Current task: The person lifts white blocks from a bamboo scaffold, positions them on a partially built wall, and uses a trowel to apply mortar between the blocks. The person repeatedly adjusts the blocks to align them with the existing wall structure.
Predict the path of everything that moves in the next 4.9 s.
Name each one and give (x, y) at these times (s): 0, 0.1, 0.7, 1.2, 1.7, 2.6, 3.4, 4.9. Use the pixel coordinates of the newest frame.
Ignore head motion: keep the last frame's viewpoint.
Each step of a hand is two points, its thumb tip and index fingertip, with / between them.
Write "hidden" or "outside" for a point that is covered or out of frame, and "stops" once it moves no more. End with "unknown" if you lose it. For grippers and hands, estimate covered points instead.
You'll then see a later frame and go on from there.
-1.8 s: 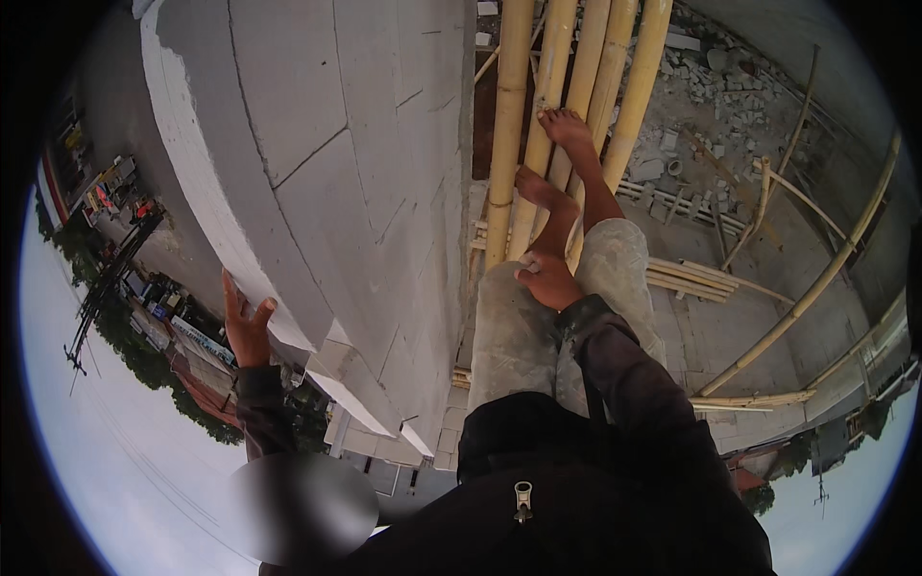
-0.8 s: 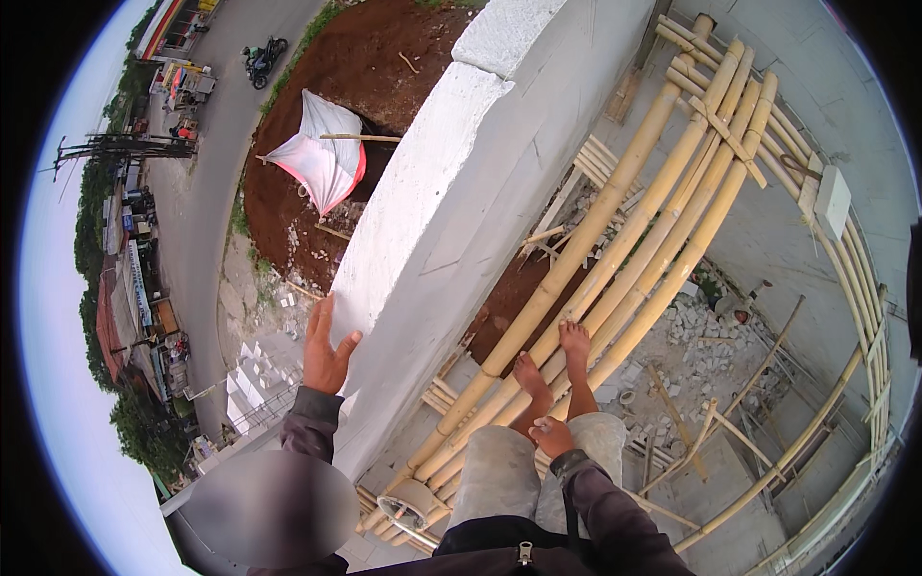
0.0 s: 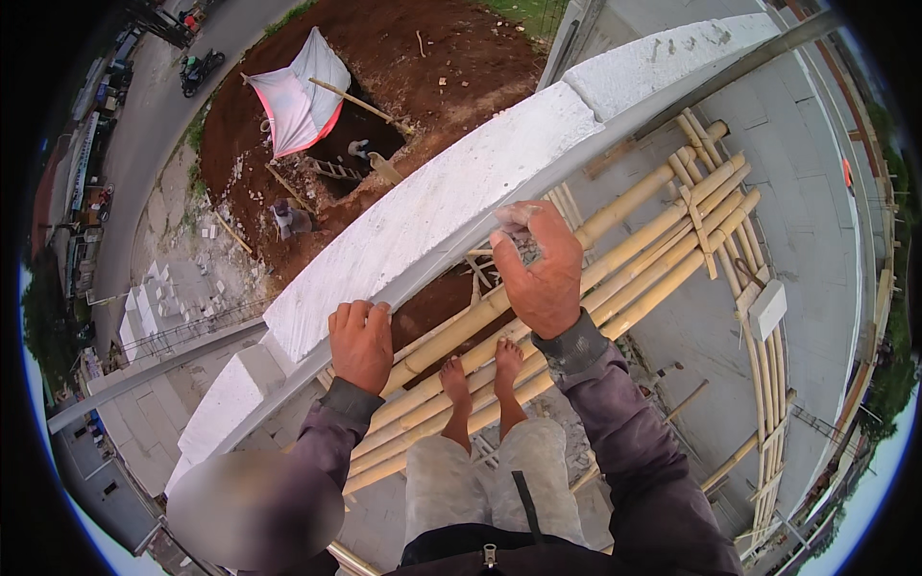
long white concrete block: (425, 219) (425, 219) (399, 243) (357, 231) (74, 230) (453, 151) (463, 165) (436, 193)
left hand: (380, 321)/(382, 307) (370, 307)/(371, 295) (408, 352)/(404, 328) (368, 317)/(365, 298) (91, 342)/(75, 219) (403, 235)/(395, 147) (434, 230)/(428, 153) (414, 147)/(410, 159)
right hand: (501, 250)/(504, 227) (463, 195)/(465, 163) (478, 236)/(406, 185) (384, 206)/(279, 204) (148, 385)/(118, 160) (446, 301)/(456, 296) (445, 300)/(452, 291) (608, 424)/(615, 417)

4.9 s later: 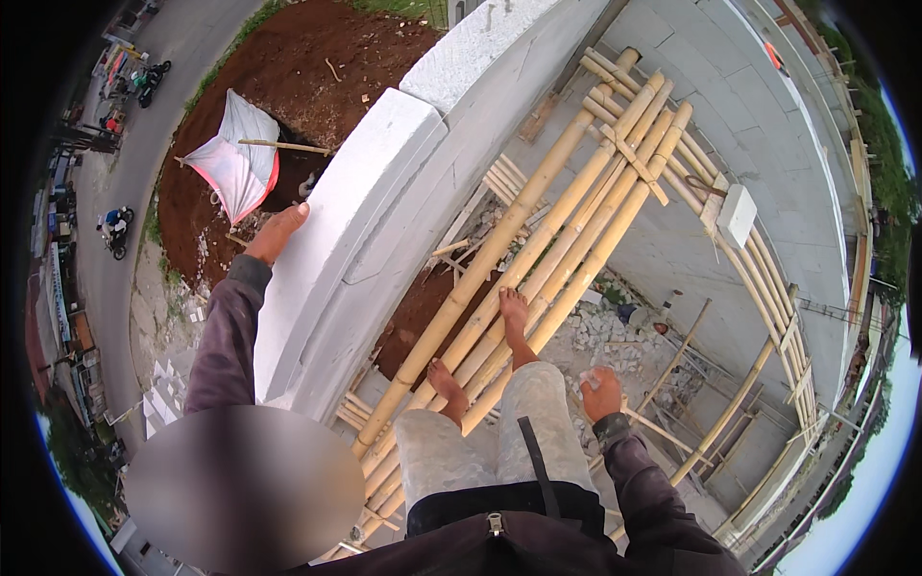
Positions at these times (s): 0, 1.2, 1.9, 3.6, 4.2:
long white concrete block: (346, 230) (325, 244) stops
hand saw with orange handle: (768, 50) (768, 50) (768, 50) (623, 54) (725, 339)
left hand: (304, 205)/(313, 211) (441, 36)/(429, 10) (627, 82)/(605, 66) (730, 183)/(725, 197) (711, 197)/(711, 199)
right hand: (583, 383)/(589, 374) (715, 234)/(716, 245) (756, 75)/(764, 76) (634, 22)/(623, 18) (709, 341)/(674, 355)

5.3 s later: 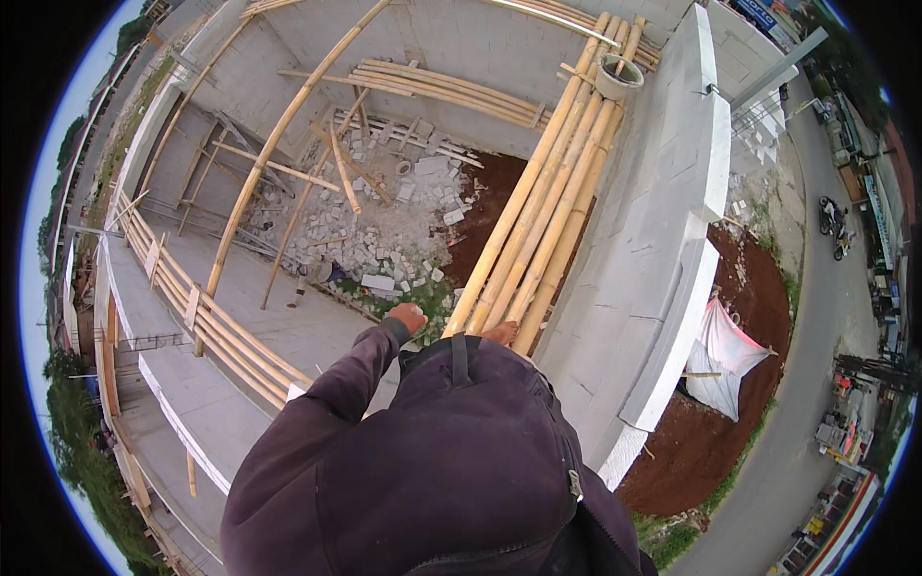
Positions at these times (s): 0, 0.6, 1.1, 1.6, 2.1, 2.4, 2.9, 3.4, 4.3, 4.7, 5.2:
long white concrete block: (674, 334) (674, 334) (674, 334) (664, 340) (673, 344) (677, 340) (683, 349) (683, 354) (687, 354) (685, 353) (679, 371)
left hand: (427, 318)/(417, 318) (529, 227)/(522, 223) (587, 186)/(589, 187) (676, 239)/(705, 230) (688, 239)/(712, 243) (689, 238)/(709, 245) (695, 241)/(715, 245) (696, 238)/(719, 241) (694, 236)/(714, 239) (687, 236)/(714, 239) (682, 251)/(724, 253)
right hand: (554, 439)/(557, 437) (575, 338)/(572, 342) (557, 320)/(555, 330) (595, 434)/(592, 441) (633, 416)/(662, 440) (631, 413)/(657, 434) (628, 422)/(656, 441) (613, 433)/(609, 438) (616, 436)/(609, 438) (612, 442)/(604, 444) (596, 463)/(590, 466)

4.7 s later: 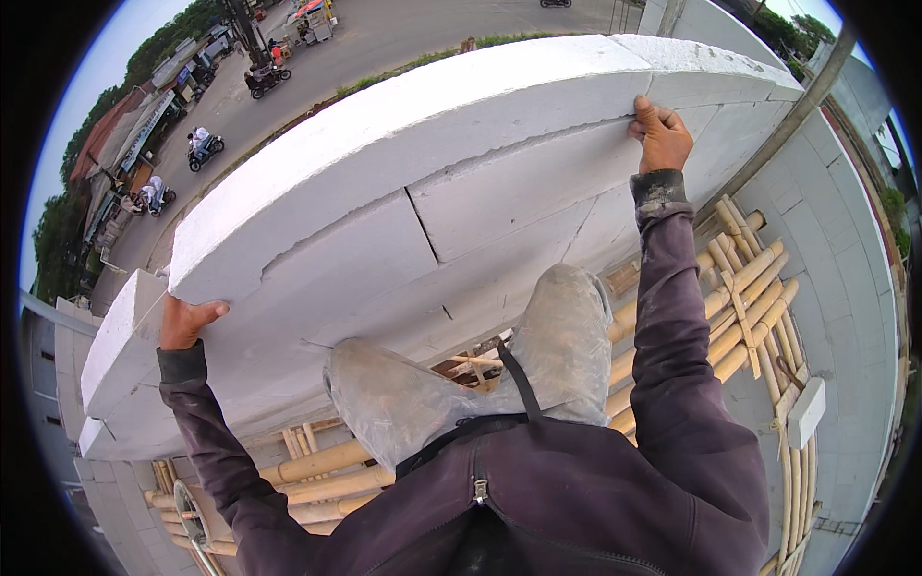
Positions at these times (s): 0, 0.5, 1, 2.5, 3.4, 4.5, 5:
long white concrete block: (392, 132) (420, 128) (423, 127) (408, 139) (397, 130) (355, 111) (363, 125)
left hand: (224, 304)/(195, 257) (240, 292)/(179, 213) (245, 297)/(189, 223) (233, 296)/(198, 236) (225, 296)/(202, 248) (215, 277)/(173, 195) (230, 278)/(179, 200)
right hand: (638, 98)/(644, 110) (661, 102)/(661, 110) (661, 102)/(660, 110) (653, 104)/(657, 114) (643, 100)/(649, 111) (388, 148)/(323, 85) (383, 175)/(317, 103)

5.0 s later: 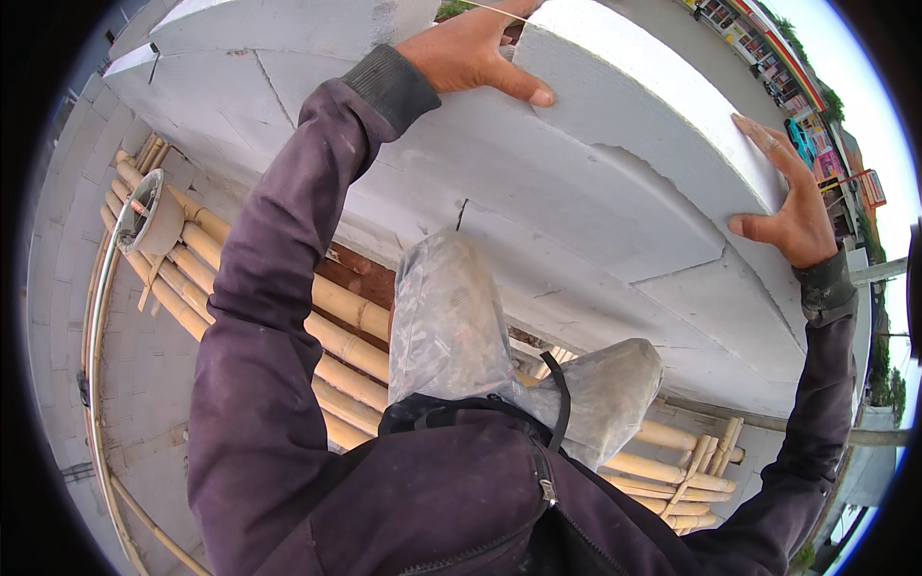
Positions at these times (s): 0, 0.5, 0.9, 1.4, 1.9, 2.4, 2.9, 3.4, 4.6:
long white concrete block: (677, 130) (688, 138) (684, 132) (691, 172) (735, 209) (721, 257) (637, 453) (259, 454) (172, 384)
left hand: (550, 104)/outside (539, 109)/outside (541, 116)/outside (512, 149)/(542, 17) (562, 181)/(645, 105) (679, 268)/(746, 218) (578, 546)/(667, 422) (252, 416)/(298, 403) (131, 337)/(169, 334)
right hand: (736, 232)/(739, 121) (744, 227)/(744, 123) (740, 224)/(731, 122) (708, 239)/(699, 144) (734, 253)/(770, 176) (772, 315)/(735, 320) (732, 468)/(681, 475) (572, 453)/(561, 454) (412, 251)/(434, 267)

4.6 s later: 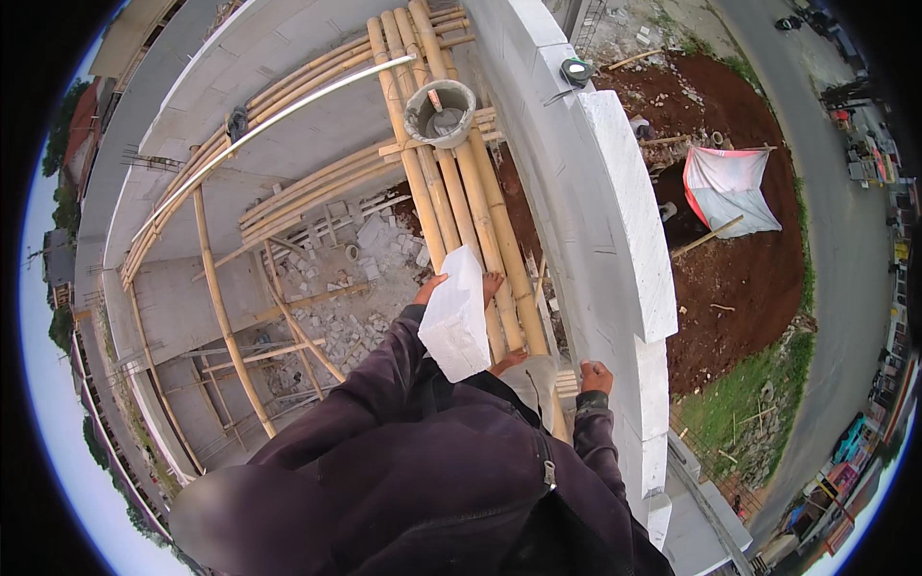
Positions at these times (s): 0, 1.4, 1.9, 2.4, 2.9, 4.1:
long white concrete block: (457, 314) (421, 203) (427, 197) (431, 192) (436, 178) (440, 183)
mortar trowel: (438, 108) (441, 107) (446, 112) (444, 101) (441, 98) (459, 134)
left hand: (445, 273)/(461, 279) (404, 199)/(426, 210) (409, 191)/(425, 199) (408, 170)/(425, 175) (408, 159)/(421, 161) (413, 161)/(427, 168)
right hand: (583, 363)/(583, 370) (441, 110)/(448, 108) (458, 122)/(468, 118) (462, 136)/(469, 134) (460, 138)/(465, 130) (474, 171)/(479, 162)

